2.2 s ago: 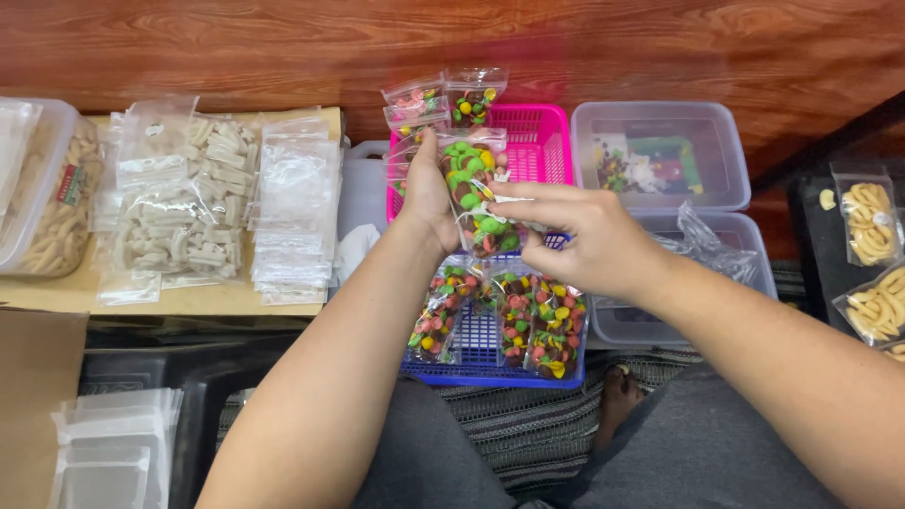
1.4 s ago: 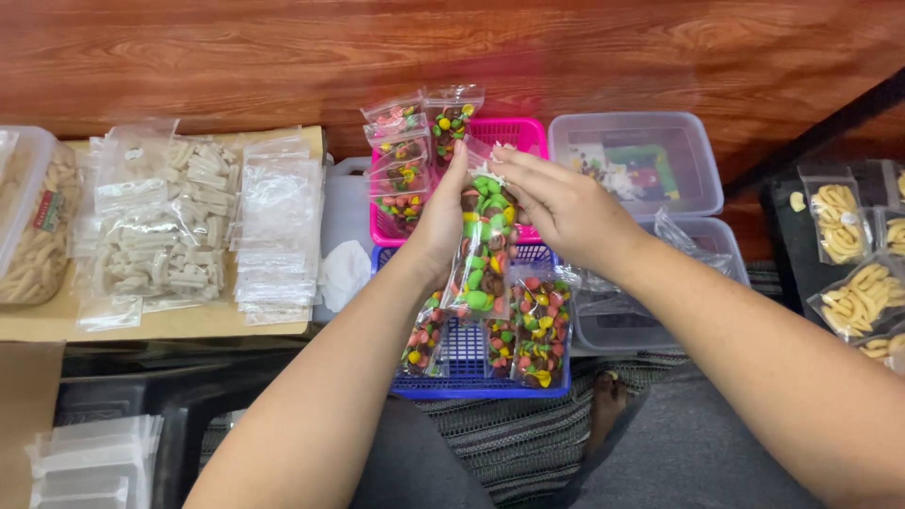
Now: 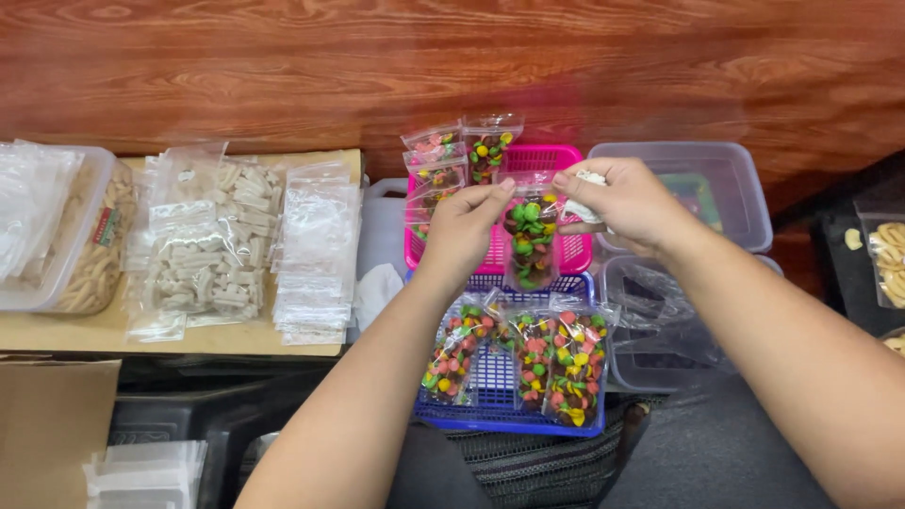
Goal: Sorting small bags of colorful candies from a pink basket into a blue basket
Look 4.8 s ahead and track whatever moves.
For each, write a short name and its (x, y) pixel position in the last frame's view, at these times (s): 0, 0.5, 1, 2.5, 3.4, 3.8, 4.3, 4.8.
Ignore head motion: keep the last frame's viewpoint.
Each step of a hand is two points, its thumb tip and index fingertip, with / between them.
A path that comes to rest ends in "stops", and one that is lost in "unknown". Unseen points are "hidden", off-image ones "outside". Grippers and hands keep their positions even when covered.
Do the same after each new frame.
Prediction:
crumpled white tissue: (584, 195) (554, 166) (534, 162) (550, 266) (499, 234) (470, 227) (520, 204) (522, 236)
small bag of colorful candies: (532, 233) (510, 178) (494, 181) stops
small bag of colorful candies: (457, 349) (457, 349) (457, 349) (456, 373) (439, 336) (481, 295) (503, 278) (511, 307)
left hand: (512, 185)/(518, 191) (516, 282)/(510, 265) (505, 312)/(489, 292) (486, 350)/(468, 303) (474, 338)/(454, 275) (492, 267)/(498, 225) (505, 274)/(510, 204) (489, 215)/(502, 215)
right hand: (547, 174)/(550, 184) (538, 145)/(538, 148) (512, 147)/(515, 149) (541, 255)/(535, 246) (500, 244)/(498, 204) (482, 246)/(463, 210) (527, 220)/(519, 201) (528, 250)/(519, 235)

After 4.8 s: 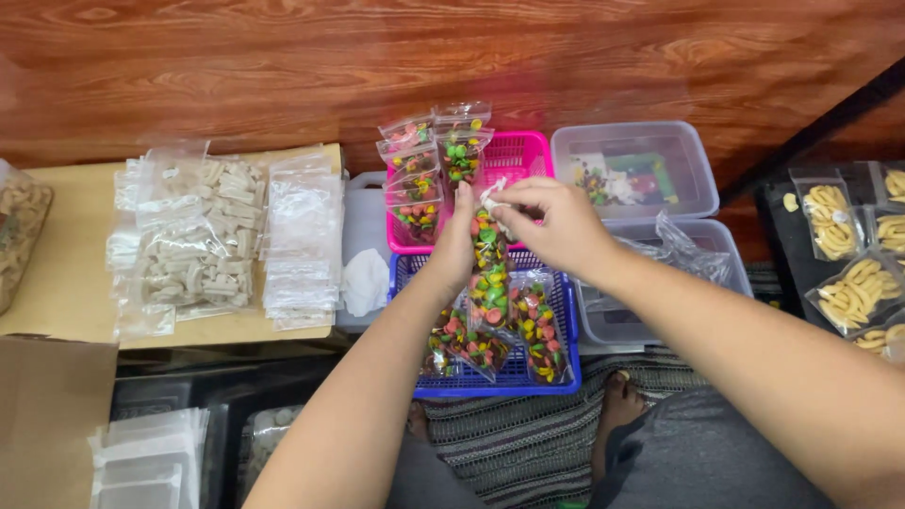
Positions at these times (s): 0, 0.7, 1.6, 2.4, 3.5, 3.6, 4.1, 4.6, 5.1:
crumpled white tissue: (493, 199) (476, 293) (480, 280) (490, 276) (537, 269) (544, 261) (479, 245) (482, 252) (499, 232)
small bag of colorful candies: (488, 266) (462, 272) (490, 298) (453, 278) (450, 280) (449, 279) (498, 294) (513, 319) (524, 314)
left hand: (462, 182)/(475, 189) (409, 227)/(468, 215) (424, 249)/(474, 233) (377, 251)/(445, 234) (378, 245)/(423, 234) (375, 243)/(422, 237) (457, 218)/(496, 223) (462, 226)/(505, 209) (465, 225)/(503, 232)
right hand: (499, 212)/(491, 199) (481, 316)/(469, 308) (494, 288)/(483, 280) (509, 292)/(494, 281) (531, 262)/(525, 242) (540, 251)/(535, 229) (505, 268)/(474, 247) (497, 268)/(476, 260) (519, 244)/(498, 235)

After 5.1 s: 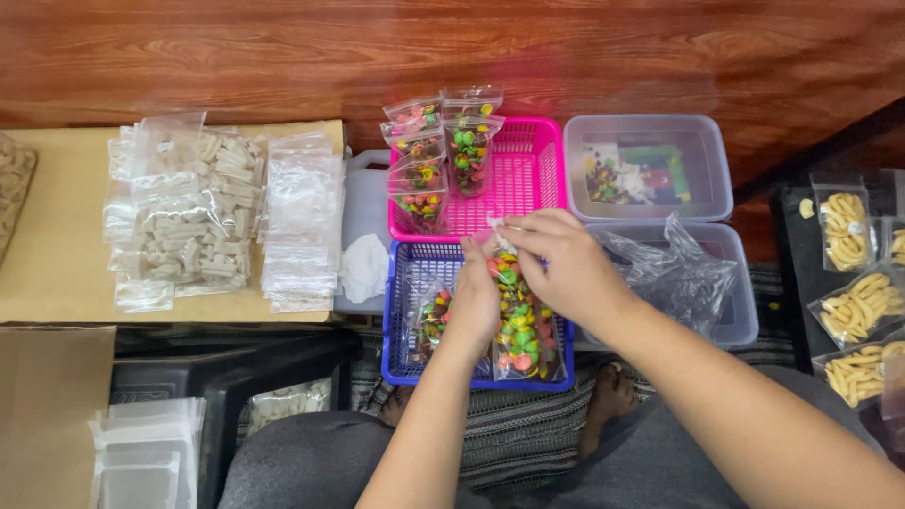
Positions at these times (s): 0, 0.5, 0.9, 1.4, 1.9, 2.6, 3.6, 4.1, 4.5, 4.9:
crumpled white tissue: (501, 233) (499, 225) (551, 232) (525, 247) (471, 254) (492, 248) (481, 258) (507, 263) (529, 268) (528, 240)
small bag of colorful candies: (520, 314) (512, 313) (513, 305) (516, 288) (495, 300) (508, 293) (476, 276) (475, 271) (491, 270) (491, 254)
left hand: (466, 226)/(506, 230) (485, 219)/(515, 248) (461, 229)/(520, 230) (473, 228)/(449, 214) (431, 236)/(476, 201) (436, 236)/(478, 207) (415, 230)/(443, 209) (397, 229)/(431, 208) (434, 211)/(463, 225) (445, 206)/(467, 212)
right hand: (521, 247)/(500, 236) (529, 238)/(507, 231) (551, 213)/(535, 213) (503, 262)/(502, 238) (482, 287)/(468, 277) (497, 259)/(489, 253) (486, 267)/(466, 257) (525, 265)/(508, 257) (504, 298)/(500, 254) (502, 272)/(493, 235)

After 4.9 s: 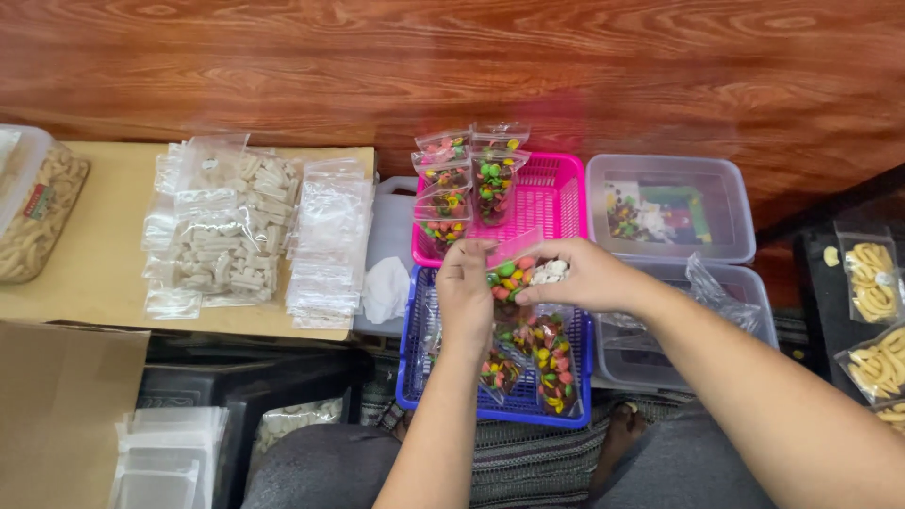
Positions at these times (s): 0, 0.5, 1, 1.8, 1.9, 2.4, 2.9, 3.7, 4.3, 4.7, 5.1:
crumpled white tissue: (549, 271) (557, 199) (529, 213) (532, 216) (534, 222) (528, 282) (522, 313) (529, 270) (506, 274) (503, 284) (499, 316)
small bag of colorful candies: (515, 283) (520, 185) (496, 212) (488, 213) stops
small bag of colorful candies: (498, 372) (498, 372) (498, 372) (498, 372) (498, 372) (486, 360) (503, 349) (513, 325) (509, 333) (515, 346) (495, 304)
left hand: (470, 235)/(491, 242) (487, 241)/(469, 234) (477, 249)/(469, 234) (496, 267)/(476, 255) (498, 288)/(475, 271) (457, 324)/(441, 325) (480, 305)/(484, 305) (490, 269)/(504, 235) (471, 270)/(508, 263) (485, 276)/(524, 265) (453, 265)/(502, 249)
right hand: (522, 302)/(514, 265) (528, 191)/(537, 181) (505, 217)/(513, 196) (518, 224)/(535, 195) (521, 233)/(539, 205) (508, 293)/(517, 290) (508, 330)/(505, 313) (523, 270)/(506, 249) (510, 285)/(490, 263) (506, 300)/(490, 288) (506, 331)/(484, 315)

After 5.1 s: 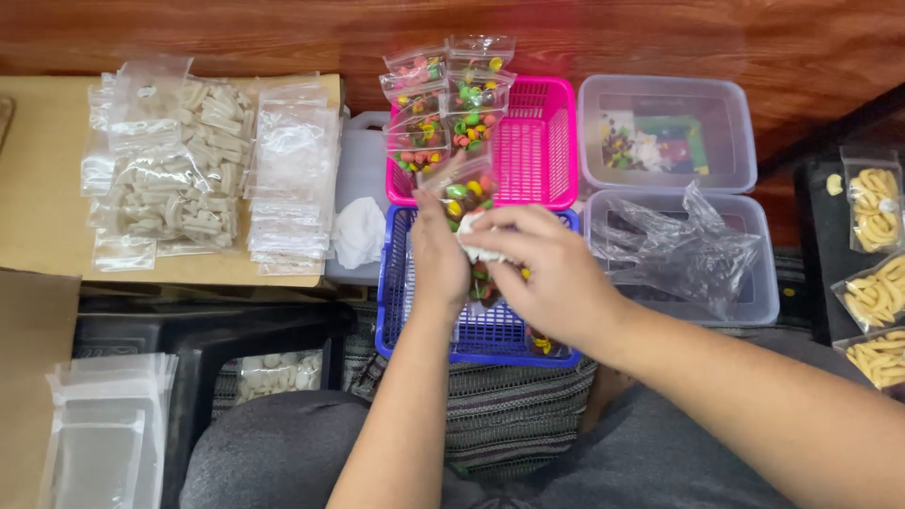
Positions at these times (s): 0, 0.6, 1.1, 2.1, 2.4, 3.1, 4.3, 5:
crumpled white tissue: (479, 239) (465, 273) (457, 305) (463, 219) (465, 184) (502, 210) (476, 193) (503, 170)
small bag of colorful candies: (472, 219) (446, 214) (430, 221) (465, 232) (485, 251) (480, 234) (501, 249) (516, 246)
left hand: (422, 176)/(482, 164) (385, 180)/(460, 184) (350, 179)/(433, 174) (378, 167)/(463, 153) (447, 177)/(486, 163) (459, 183)/(405, 180) (458, 193)/(459, 166) (481, 198)/(486, 171)
right hand: (487, 256)/(462, 238) (478, 286)/(456, 281) (475, 317)/(453, 318) (477, 227)/(466, 220) (487, 211)/(465, 186) (473, 231)/(469, 177) (492, 199)/(465, 176) (516, 167)/(501, 155)

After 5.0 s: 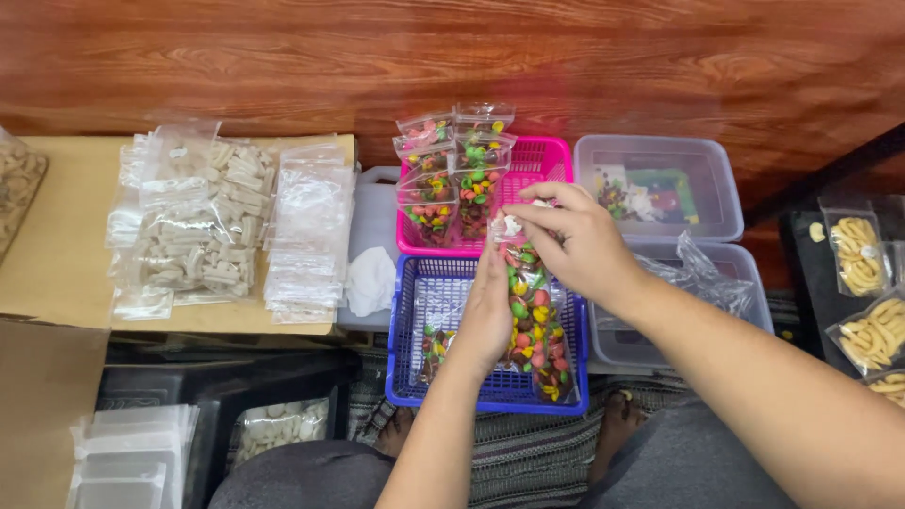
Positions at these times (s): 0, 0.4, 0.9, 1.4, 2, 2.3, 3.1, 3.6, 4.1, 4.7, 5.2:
crumpled white tissue: (512, 223) (492, 232) (478, 327) (550, 261) (576, 193) (539, 206) (512, 226) (545, 232) (555, 256) (568, 290) (602, 295)
small bag of colorful candies: (526, 294) (514, 296) (457, 265) (504, 283) (531, 184) (500, 197) (474, 218) (482, 216) stops
small bag of colorful candies: (552, 365) (552, 365) (552, 365) (552, 365) (552, 365) (552, 365) (552, 365) (552, 365) (552, 365) (530, 329) (558, 331)
left hand: (493, 250)/(495, 224) (470, 247)/(470, 214) (400, 246)/(440, 232) (480, 241)/(500, 227) (510, 225)/(495, 211) (446, 273)/(426, 263) (457, 247)/(434, 233) (437, 259)/(397, 254) (454, 279)/(419, 275) (508, 313)/(502, 277) (543, 289)/(542, 293)
right hand: (524, 221)/(510, 211) (509, 231)/(495, 223) (487, 325)/(471, 321) (522, 218)/(511, 211) (557, 166)/(555, 156) (517, 185)/(515, 176) (488, 223)/(487, 200) (516, 254)/(522, 202) (534, 302)/(551, 292) (548, 292)/(551, 294) (581, 286)/(576, 290)

